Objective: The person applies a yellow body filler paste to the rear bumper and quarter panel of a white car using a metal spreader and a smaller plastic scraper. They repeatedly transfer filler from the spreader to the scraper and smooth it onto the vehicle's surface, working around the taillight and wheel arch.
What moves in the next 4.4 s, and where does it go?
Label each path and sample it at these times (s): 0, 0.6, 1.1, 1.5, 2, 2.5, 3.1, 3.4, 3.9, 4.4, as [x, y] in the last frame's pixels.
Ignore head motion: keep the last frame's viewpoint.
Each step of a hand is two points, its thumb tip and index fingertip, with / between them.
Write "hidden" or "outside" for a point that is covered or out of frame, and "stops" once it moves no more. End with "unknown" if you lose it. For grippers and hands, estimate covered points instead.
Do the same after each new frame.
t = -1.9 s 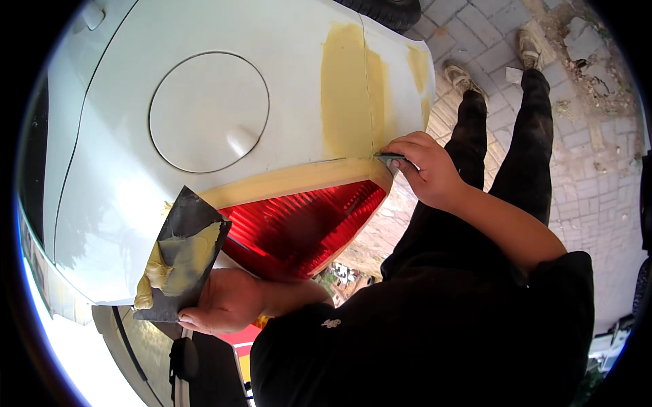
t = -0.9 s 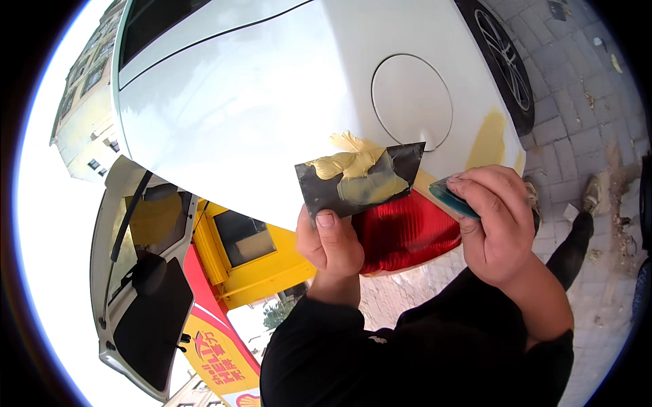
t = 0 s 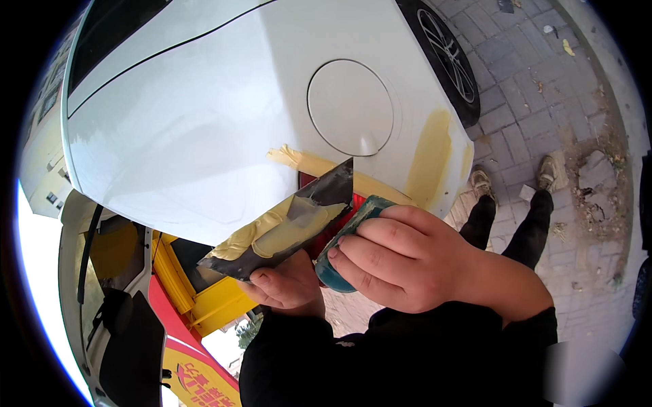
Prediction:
dark metal filler spreader: [285, 226] [257, 246] [264, 238] [263, 237] [260, 234] [261, 230] [261, 232] [262, 229] [296, 221] [308, 207]
small teal plastic scraper: [351, 242] [445, 128] [455, 117] [423, 180] [443, 138] [457, 121] [457, 131] [440, 170] [436, 152] [360, 168]
left hand: [249, 274]/[239, 228] [229, 311]/[205, 280] [235, 296]/[212, 265] [231, 295]/[207, 259] [229, 290]/[198, 254] [232, 286]/[202, 251] [233, 289]/[204, 251] [231, 285]/[205, 245] [254, 277]/[230, 237] [296, 243]/[301, 202]
right hand: [369, 260]/[352, 247] [443, 132]/[443, 124] [453, 121]/[452, 114] [427, 180]/[425, 168] [443, 142]/[442, 133] [455, 131]/[453, 123] [457, 139]/[456, 131] [447, 171]/[445, 161] [428, 154]/[428, 135] [356, 174]/[354, 157]

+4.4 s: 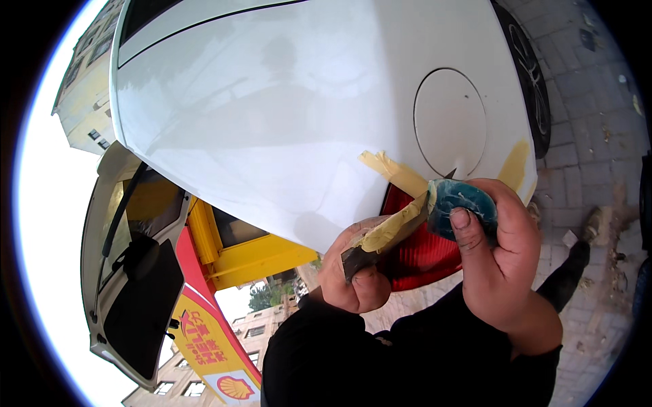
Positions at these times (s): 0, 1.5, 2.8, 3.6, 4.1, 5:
dark metal filler spreader: [392, 229] [369, 235] [388, 225] [383, 228] [373, 228] [360, 236]
small teal plastic scraper: [461, 210] [489, 225] [537, 147] [484, 231] [536, 144] [501, 191]
left hand: [372, 266]/[383, 220] [337, 287]/[312, 260] [360, 272]/[345, 243] [352, 270]/[351, 266] [340, 278]/[326, 251] [322, 281]/[307, 255]
right hand: [457, 215]/[458, 195] [491, 233]/[496, 220] [534, 150]/[535, 143] [488, 235]/[492, 221] [533, 149]/[535, 138] [501, 202]/[505, 187]

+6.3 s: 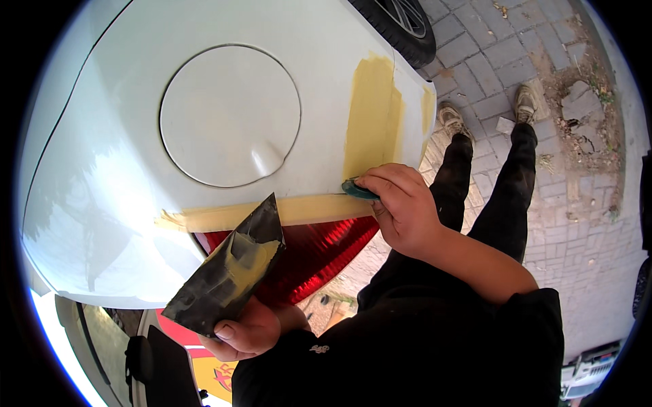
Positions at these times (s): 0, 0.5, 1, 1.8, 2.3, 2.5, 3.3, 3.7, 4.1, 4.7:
small teal plastic scraper: [360, 189] [402, 61] [378, 161] [406, 62] [362, 117] [354, 160] [371, 56] [344, 161] [389, 126] [371, 106]
left hand: [227, 327]/[198, 315] [226, 324]/[193, 320] [212, 330]/[176, 313] [211, 328]/[184, 300] [223, 326]/[192, 311] [221, 326]/[190, 306] [222, 321]/[194, 293] [224, 328]/[194, 302] [224, 321]/[194, 291] [223, 323]/[194, 292]
right hand: [379, 199]/[364, 180] [403, 68]/[399, 58] [387, 168]/[380, 153] [402, 63]/[401, 55] [368, 122]/[367, 112] [365, 169]/[359, 154] [371, 65]/[378, 67] [356, 174]/[353, 156] [389, 133]/[385, 120] [373, 111]/[371, 100]

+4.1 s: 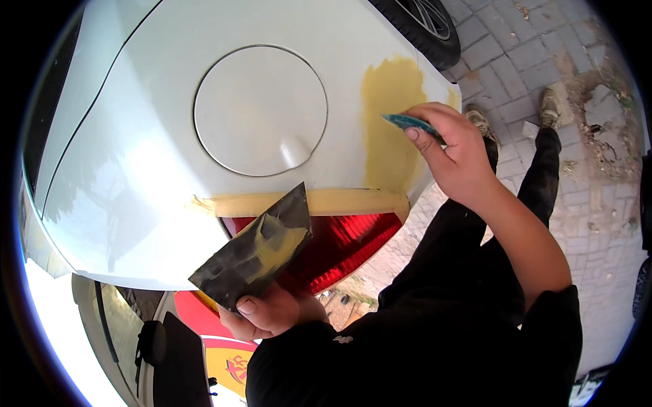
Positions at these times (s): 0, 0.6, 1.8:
small teal plastic scraper: [413, 125] [396, 105] [403, 155]
left hand: [241, 305]/[215, 274] [239, 306]/[215, 275] [228, 307]/[207, 279]
right hand: [412, 131]/[409, 119] [398, 111]/[396, 99] [410, 165]/[405, 149]

